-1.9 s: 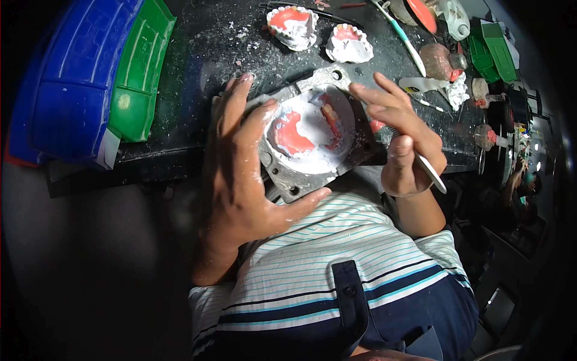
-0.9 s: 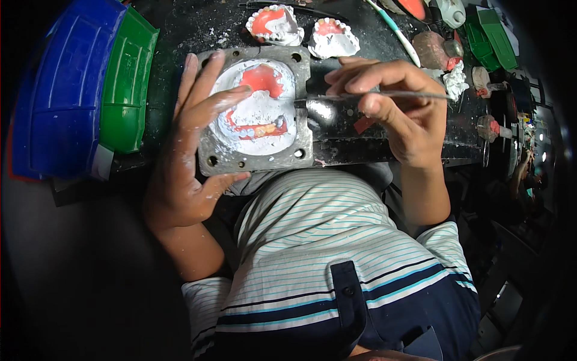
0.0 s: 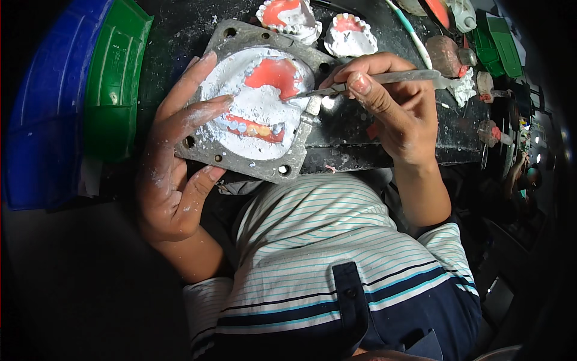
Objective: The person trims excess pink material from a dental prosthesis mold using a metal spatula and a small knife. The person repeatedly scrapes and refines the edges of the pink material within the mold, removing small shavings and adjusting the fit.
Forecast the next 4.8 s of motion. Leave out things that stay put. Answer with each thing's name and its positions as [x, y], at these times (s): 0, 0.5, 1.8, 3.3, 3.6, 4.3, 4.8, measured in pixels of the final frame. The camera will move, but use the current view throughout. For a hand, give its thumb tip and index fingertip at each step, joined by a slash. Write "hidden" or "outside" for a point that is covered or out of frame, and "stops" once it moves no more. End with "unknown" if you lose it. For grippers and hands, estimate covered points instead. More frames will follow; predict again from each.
metal spatula knife: [370, 82] [369, 86] [368, 125] [371, 103] [370, 100] [369, 95] [372, 90]
left hand: [224, 165]/[212, 98] [224, 167]/[213, 97] [224, 164]/[219, 99] [228, 163]/[227, 96] [228, 162]/[229, 98] [226, 162]/[225, 102] [226, 163]/[225, 97]
right hand: [349, 82]/[340, 75] [348, 88]/[340, 81] [337, 116]/[331, 105] [338, 104]/[335, 94] [343, 104]/[337, 93] [347, 96]/[338, 92] [350, 89]/[341, 85]

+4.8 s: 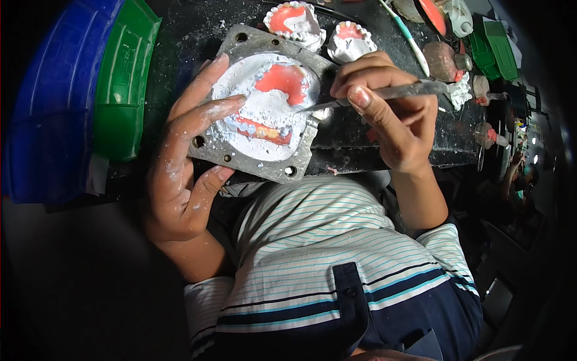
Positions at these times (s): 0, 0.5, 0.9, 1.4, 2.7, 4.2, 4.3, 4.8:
metal denture flask with plaster and pink wax: [266, 104] [265, 103] [266, 105] [267, 105] [263, 93] [302, 117] [303, 120] [311, 112]
metal spatula knife: [371, 96] [374, 110] [374, 94] [414, 103] [367, 119] [460, 151] [422, 129] [363, 105]
left hand: [233, 165]/[232, 101] [233, 166]/[232, 99] [236, 167]/[237, 100] [238, 167]/[227, 88] [294, 130]/[216, 74] [304, 146]/[299, 71] [314, 146]/[292, 70] [335, 108]/[302, 53]
right hand: [351, 95]/[342, 91] [345, 107]/[344, 97] [358, 96]/[349, 91] [397, 99]/[389, 117] [419, 139]/[417, 135] [475, 129]/[462, 120] [412, 121]/[412, 116] [375, 109]/[367, 94]

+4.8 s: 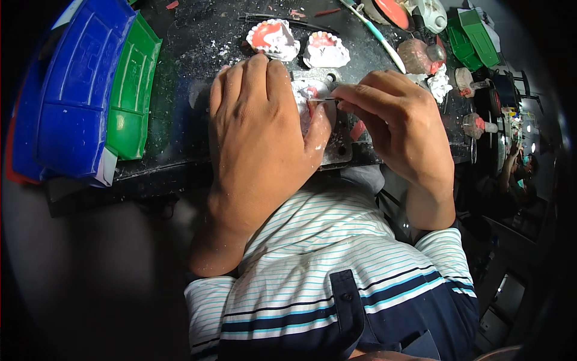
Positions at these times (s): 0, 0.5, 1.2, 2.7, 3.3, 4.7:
metal denture flask with plaster and pink wax: [293, 114] [295, 114] [297, 114] [272, 135] stops
metal spatula knife: [334, 99] hidden hidden [371, 127] [358, 145] [349, 142]
left hand: [314, 109]/[280, 64] [320, 110]/[283, 75] [331, 118]/[285, 68] [246, 198]/[254, 81] [260, 191]/[260, 77] [266, 198]/[262, 87]
right hand: [350, 105]/[341, 92] [338, 99]/[361, 106] [348, 115]/[340, 95] [368, 169]/[353, 134] [341, 174]/[329, 154] [349, 191]/[333, 163]

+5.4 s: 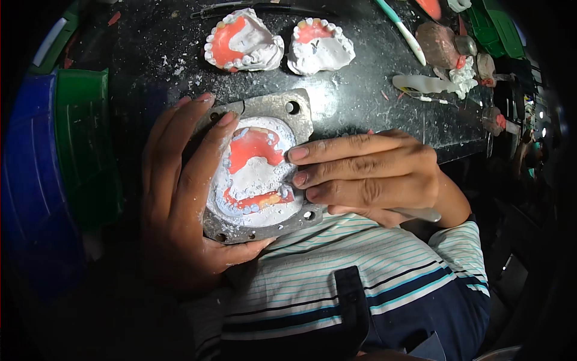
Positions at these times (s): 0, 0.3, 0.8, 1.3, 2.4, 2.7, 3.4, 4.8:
metal denture flask with plaster and pink wax: [257, 169] [259, 169] [265, 171] [264, 177] [263, 157] [264, 157] [259, 157] [238, 174]
metal spatula knife: [365, 203] [373, 190] [367, 194] [356, 203] [370, 197] [363, 201] [359, 219] [327, 218]
left hand: [249, 230]/[228, 115] [249, 230]/[234, 118] [257, 234]/[242, 122] [254, 234]/[245, 120] [268, 215]/[222, 110] [270, 214]/[222, 110] [270, 218]/[255, 108] [265, 208]/[188, 139]
right hand: [327, 212]/[317, 191] [344, 210]/[330, 191] [353, 229]/[332, 194] [335, 238]/[326, 204] [336, 201]/[327, 179] [329, 200]/[320, 179] [324, 238]/[321, 191] [317, 256]/[296, 223]

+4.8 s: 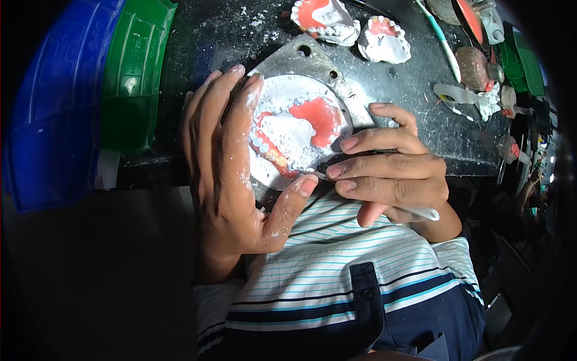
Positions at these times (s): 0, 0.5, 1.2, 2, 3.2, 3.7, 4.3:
metal spatula knife: [368, 192] [369, 188] [366, 193] [368, 205] [351, 217] [364, 207] [358, 213]
left hand: [310, 172]/[256, 81] [311, 172]/[260, 83] [315, 177]/[253, 77] [317, 176]/[267, 79] [317, 180]/[271, 78] stops
right hand: [351, 232]/[338, 192] [345, 215]/[335, 189] [340, 223]/[330, 193] [337, 222]/[327, 193] [326, 216]/[324, 191] [332, 209]/[330, 182] [330, 222]/[329, 190]

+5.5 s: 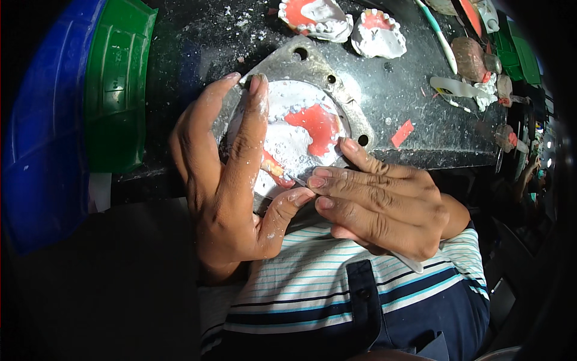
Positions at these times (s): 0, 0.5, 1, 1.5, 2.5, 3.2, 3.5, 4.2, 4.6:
metal denture flask with plaster and pink wax: [290, 132] [290, 131] [295, 133] [290, 134] [288, 134] [287, 132] [299, 133] [289, 122] [302, 122]
metal spatula knife: [355, 222] [359, 230] [366, 228] [360, 223] [364, 220] [379, 204] [387, 194] [425, 178] [393, 182]
left hand: [311, 188]/[260, 84] [312, 187]/[263, 83] [317, 197]/[273, 84] [311, 198]/[272, 92] [311, 208]/[285, 105] [316, 209]/[297, 106] [294, 192]/[281, 65] [326, 194]/[219, 116] [317, 179]/[235, 94]
right hand: [328, 234]/[325, 200] [320, 220]/[324, 193] [324, 232]/[327, 200] [330, 226]/[326, 196] [334, 212]/[331, 191] [352, 246]/[341, 185] [380, 252]/[357, 188] [396, 197]/[396, 152] [362, 192]/[367, 165]

